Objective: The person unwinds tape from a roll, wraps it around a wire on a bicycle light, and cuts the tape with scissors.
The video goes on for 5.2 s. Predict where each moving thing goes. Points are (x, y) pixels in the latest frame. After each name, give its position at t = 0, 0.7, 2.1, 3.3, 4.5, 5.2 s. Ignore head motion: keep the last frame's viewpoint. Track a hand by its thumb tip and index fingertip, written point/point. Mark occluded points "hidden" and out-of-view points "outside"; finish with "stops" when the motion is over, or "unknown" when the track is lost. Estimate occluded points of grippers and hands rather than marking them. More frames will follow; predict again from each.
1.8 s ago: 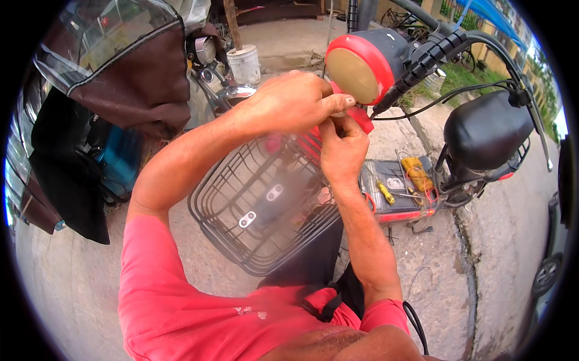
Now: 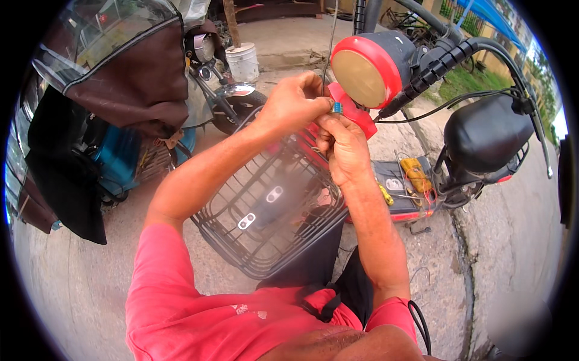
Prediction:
small green-printed tape roll: (337, 107) (338, 107) hidden (352, 113) (329, 133) (307, 122)
thin electrical wire: (324, 88) (329, 94) hidden hidden (342, 107) (335, 108)
left hand: (331, 102)/(324, 100) (321, 115)/(327, 111) (327, 130)/(324, 117) (341, 118)/(339, 107) (330, 122)/(337, 115) (323, 132)/(325, 120)
right hand: (322, 116)/(319, 120) (338, 115)/(326, 119) (323, 121)/(325, 118) (330, 115)/(324, 125) (350, 114)/(341, 119) (338, 119)/(334, 118)

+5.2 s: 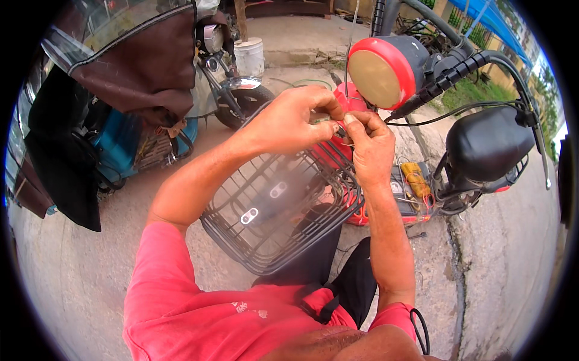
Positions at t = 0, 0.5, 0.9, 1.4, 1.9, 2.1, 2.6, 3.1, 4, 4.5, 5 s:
small green-printed tape roll: (319, 118) (317, 117) (310, 115) (310, 119) (310, 121) (309, 122) (317, 125) (362, 134) (360, 106) (337, 126) (324, 131)
left hand: (335, 129)/(336, 117) (330, 128)/(335, 116) (321, 126)/(328, 114) (319, 130)/(326, 118) (317, 135)/(325, 117) (316, 136)/(326, 118) (331, 143)/(329, 118) (335, 127)/(334, 110) (339, 111)/(340, 107) (341, 113)/(346, 111) (342, 115)/(345, 112)
right hand: (349, 117)/(344, 117) (348, 110)/(339, 110) (347, 108)/(337, 109) (343, 109)/(337, 110) (338, 119)/(337, 111) (342, 117)/(343, 109) (329, 125)/(337, 115) (335, 123)/(342, 116) (351, 109)/(341, 107) (344, 112)/(336, 113) (341, 121)/(332, 127)

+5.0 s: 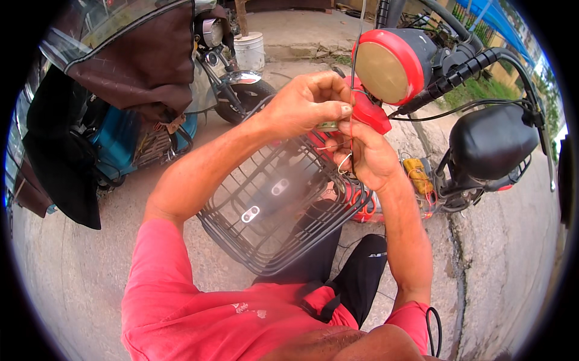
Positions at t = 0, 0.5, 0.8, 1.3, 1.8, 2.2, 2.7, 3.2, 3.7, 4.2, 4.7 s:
small green-printed tape roll: (327, 126) (329, 137) (338, 141) (334, 141) (358, 142) (351, 136) (364, 128) (359, 120) (354, 122) (352, 128) (358, 126)
left hand: (347, 110)/(349, 107) (345, 115)/(345, 108) (348, 120)/(349, 113) (343, 123)/(343, 117) (349, 118)/(349, 117) (349, 111)/(344, 104) (351, 113)/(350, 106) (348, 121)/(354, 113) (343, 135)/(346, 117) (344, 138)/(337, 129) (351, 135)/(345, 126)
right hand: (345, 116)/(336, 123) (356, 113)/(347, 118) (358, 117)/(354, 119) (349, 119)/(355, 118) (336, 128)/(352, 120) (337, 129)/(347, 121) (363, 123)/(351, 120) (354, 115)/(341, 114) (353, 124)/(343, 124) (365, 121)/(357, 117) (356, 128)/(358, 121)

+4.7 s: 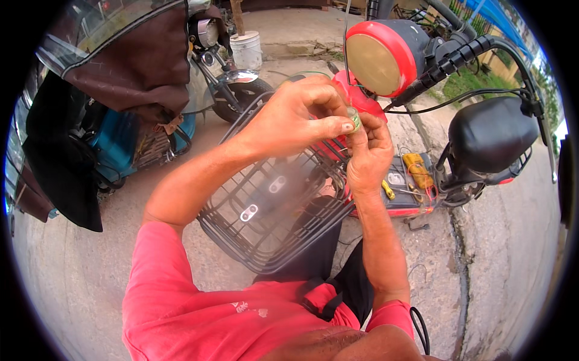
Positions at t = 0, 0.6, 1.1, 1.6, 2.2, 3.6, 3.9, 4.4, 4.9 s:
small green-printed tape roll: (353, 120) (360, 122) (359, 113) (352, 111) (359, 115) (343, 127) (342, 129) (338, 133) (350, 129)
left hand: (345, 129)/(339, 121) (350, 113)/(345, 99) (346, 123)/(354, 109) (338, 123)/(341, 112) (341, 126)/(352, 115) (341, 138)/(348, 107) (338, 142)/(348, 112) (335, 144)/(344, 121) (346, 139)/(344, 123)
right hand: (351, 123)/(353, 116) (360, 120)/(351, 122) (357, 114)/(338, 112) (346, 126)/(337, 132) (360, 120)/(344, 135) (354, 126)/(352, 113) (360, 127)/(366, 106) (351, 124)/(351, 120) (346, 127)/(353, 121)

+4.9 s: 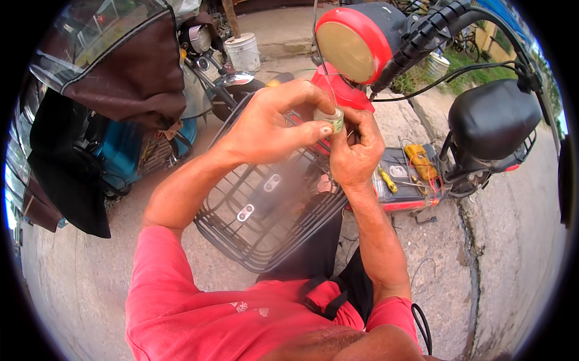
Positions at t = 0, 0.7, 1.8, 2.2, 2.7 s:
small green-printed tape roll: (329, 120) (319, 123) (334, 124) (355, 107) (353, 97)
thin electrical wire: (333, 96) (337, 94) (328, 80) (323, 66) (320, 66)
left hand: (325, 131)/(324, 115) (313, 130)/(299, 129) (328, 136)/(317, 127) (355, 111)/(339, 103) (361, 107)/(340, 97)
right hand: (330, 119)/(337, 112) (344, 112)/(344, 107) (337, 117)/(337, 105) (334, 117)/(338, 111) (334, 112)/(332, 110)

